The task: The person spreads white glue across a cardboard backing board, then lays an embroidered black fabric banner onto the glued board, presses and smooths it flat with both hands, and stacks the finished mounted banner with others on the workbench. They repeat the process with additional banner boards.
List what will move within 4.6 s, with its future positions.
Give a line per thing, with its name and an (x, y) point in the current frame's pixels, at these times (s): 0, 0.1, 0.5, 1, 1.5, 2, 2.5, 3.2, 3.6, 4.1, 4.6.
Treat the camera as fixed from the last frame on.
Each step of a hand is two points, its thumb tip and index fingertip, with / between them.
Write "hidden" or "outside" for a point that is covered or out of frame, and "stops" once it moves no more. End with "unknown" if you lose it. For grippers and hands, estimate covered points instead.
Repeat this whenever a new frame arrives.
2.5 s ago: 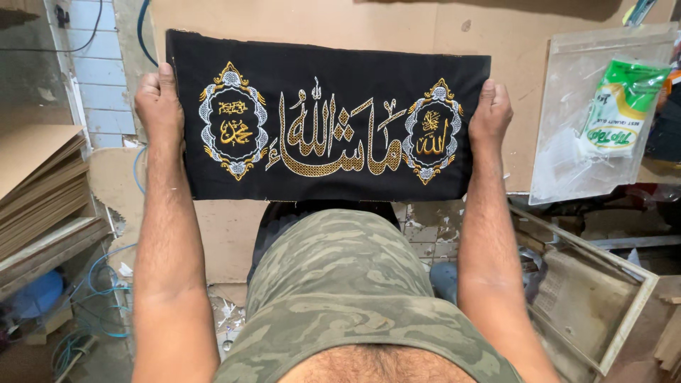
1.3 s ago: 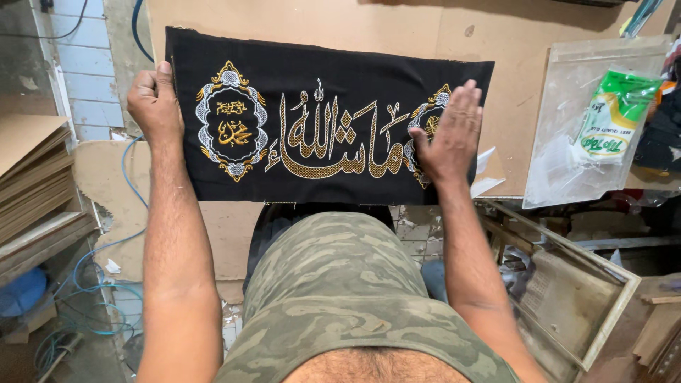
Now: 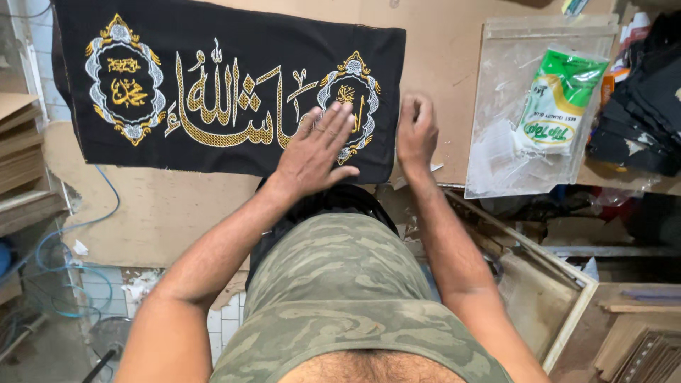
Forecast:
black embroidered banner on backing board: (232, 94) (232, 102) (227, 110) (230, 108) (231, 100) (231, 96) (231, 98) (237, 109) (236, 107) stops
left hand: (357, 170)/(348, 113) (369, 185)/(363, 131) (362, 175)/(380, 153) (367, 182)/(385, 165) (371, 185)/(386, 169) (372, 187)/(388, 163) (367, 178)/(386, 160) (295, 169)/(299, 145) (273, 178)/(276, 157) (233, 162)/(232, 165) (227, 171)/(233, 175)
right hand: (406, 98)/(408, 102) (399, 55)/(411, 47) (370, 16)/(377, 21) (369, 10)/(376, 23) (307, 161)/(292, 102) (323, 105)/(333, 39) (346, 62)/(381, 1) (320, 112)/(319, 56) (258, 77)/(260, 16) stops

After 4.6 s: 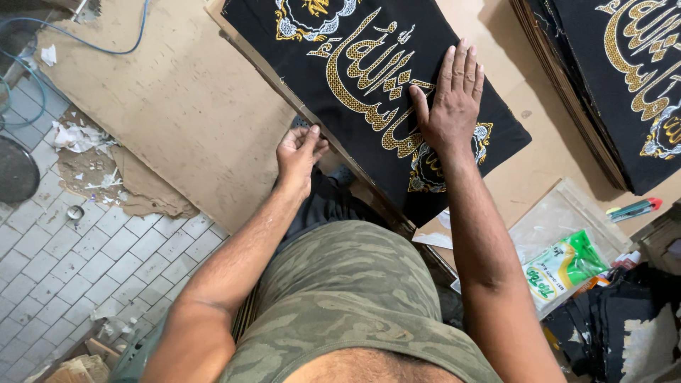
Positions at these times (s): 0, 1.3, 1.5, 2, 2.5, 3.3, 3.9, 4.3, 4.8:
black embroidered banner on backing board: (378, 85) (381, 83) (384, 82) (389, 80) (396, 78) (392, 88) (392, 82) stops
left hand: (318, 126)/(315, 132) (328, 121)/(321, 127) (329, 119)/(321, 124) (326, 118)/(312, 116) outside outside outside outside outside
right hand: (413, 86)/(455, 50) (417, 96)/(464, 54) (390, 104)/(442, 60) (317, 162)/(332, 104) (369, 73)/(400, 55) (377, 62)/(426, 64) outside outside outside

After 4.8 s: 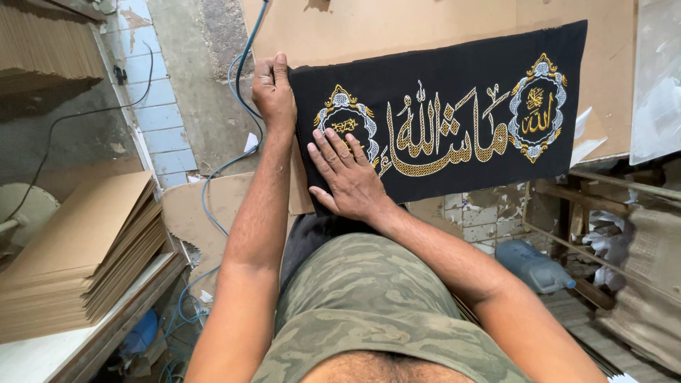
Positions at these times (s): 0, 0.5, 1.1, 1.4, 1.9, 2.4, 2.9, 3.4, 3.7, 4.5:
black embroidered banner on backing board: (436, 122) (435, 121) (436, 119) (434, 124) (432, 122) (434, 130) (433, 127) (422, 126) (424, 126) (435, 122)
left hand: (279, 54)/(282, 68) (279, 50)/(279, 65) (279, 48)/(282, 62) (279, 50)/(280, 66) (276, 49)/(279, 68) (275, 47)/(276, 64) (332, 103)/(313, 70) (348, 115)/(315, 71) (467, 120)/(438, 70) (544, 91)/(514, 44)
right hand: (312, 189)/(310, 145) (371, 112)/(399, 47) (298, 128)/(309, 52) (379, 164)/(416, 109) (361, 193)/(384, 143) (331, 246)/(305, 239) (325, 168)/(334, 97) (523, 68)/(580, 29) (606, 32)/(583, 39) (584, 16)/(569, 40)

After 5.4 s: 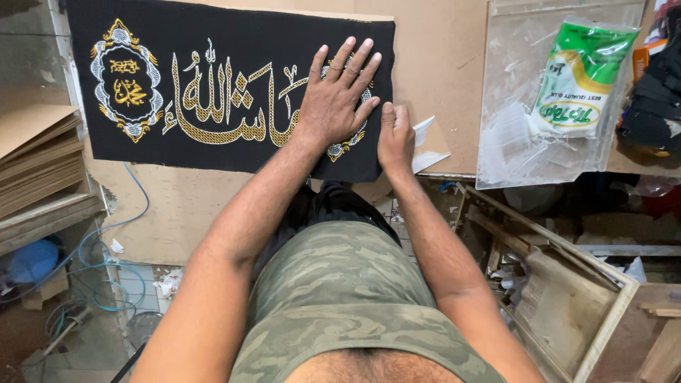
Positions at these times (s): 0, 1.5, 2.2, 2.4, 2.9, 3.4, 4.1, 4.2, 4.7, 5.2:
black embroidered banner on backing board: (234, 94) (230, 95) (229, 100) (231, 100) (235, 101) (230, 89) (229, 106) (213, 107) (189, 124) (174, 123)
left hand: (378, 100)/(377, 55) (374, 180)/(376, 138) (372, 194)/(370, 131) (366, 221)/(368, 134) (339, 191)/(326, 125) (144, 130)/(83, 102) (128, 162)/(129, 165) (114, 158)/(129, 160) (114, 162)/(122, 167) (116, 161)/(124, 162)
right hand: (391, 99)/(388, 111) (307, 89)/(347, 28) (361, 145)/(388, 109) (367, 177)/(397, 146) (321, 151)/(364, 102) (321, 142)/(368, 103) (358, 174)/(386, 164) (309, 163)/(330, 143) (95, 113)/(71, 37) (94, 139)/(61, 60)

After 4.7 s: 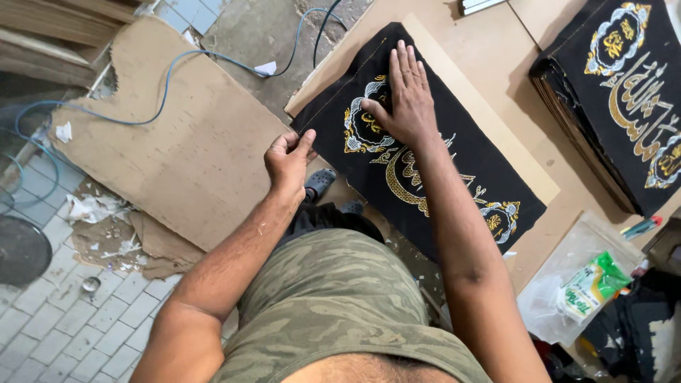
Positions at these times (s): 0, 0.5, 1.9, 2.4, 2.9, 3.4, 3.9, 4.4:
black embroidered banner on backing board: (417, 165) (407, 156) (437, 167) (436, 178) (469, 212) (662, 263) outside (679, 152)
small cardboard glue spreader: (499, 270) (499, 270) (499, 270) (499, 270) (495, 270) (497, 311) outside outside
left hand: (310, 132)/(305, 137) (308, 131)/(307, 133) (302, 134)/(301, 131) (294, 120)/(296, 117) (382, 198)/(377, 190) (512, 216)/(510, 200) (674, 139)/(662, 123) (629, 138)/(610, 140)
right hand: (360, 104)/(397, 51) (339, 118)/(378, 57) (488, 190)/(537, 191) (476, 282)/(515, 283) (488, 277)/(485, 286) (494, 325)/(491, 315) outside outside

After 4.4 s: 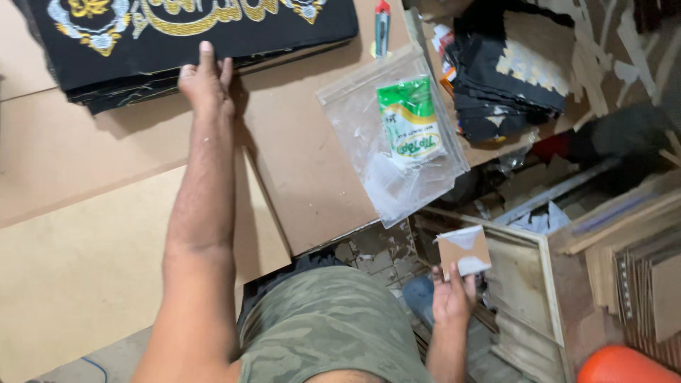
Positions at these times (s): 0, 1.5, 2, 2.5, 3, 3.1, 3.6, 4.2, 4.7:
black embroidered banner on backing board: (197, 21) (254, 61) (254, 61) hidden hidden hidden hidden hidden hidden
small cardboard glue spreader: (464, 252) (414, 150) (407, 162) (391, 185) (399, 172) (405, 167) (386, 194) (296, 280) (144, 330)
stack of plain tan backing boards: (128, 271) (128, 271) (128, 271) (128, 271) (128, 271) (128, 271) (128, 271) (151, 241) (87, 283)
left hand: (201, 36)/(203, 52) (428, 136)/(454, 106) (418, 136)/(440, 104) (419, 134)/(443, 91) (340, 162)/(334, 138) (280, 190)/(267, 172) (127, 303)/(107, 298) (2, 273)/outside (44, 373)/(52, 352)
right hand: (453, 268)/(466, 254) (426, 160)/(421, 143) (413, 164)/(414, 160) (410, 192)/(399, 176) (423, 188)/(410, 172) (428, 192)/(416, 173) (405, 208)/(391, 194) (299, 305)/(297, 285) outside/(128, 353)

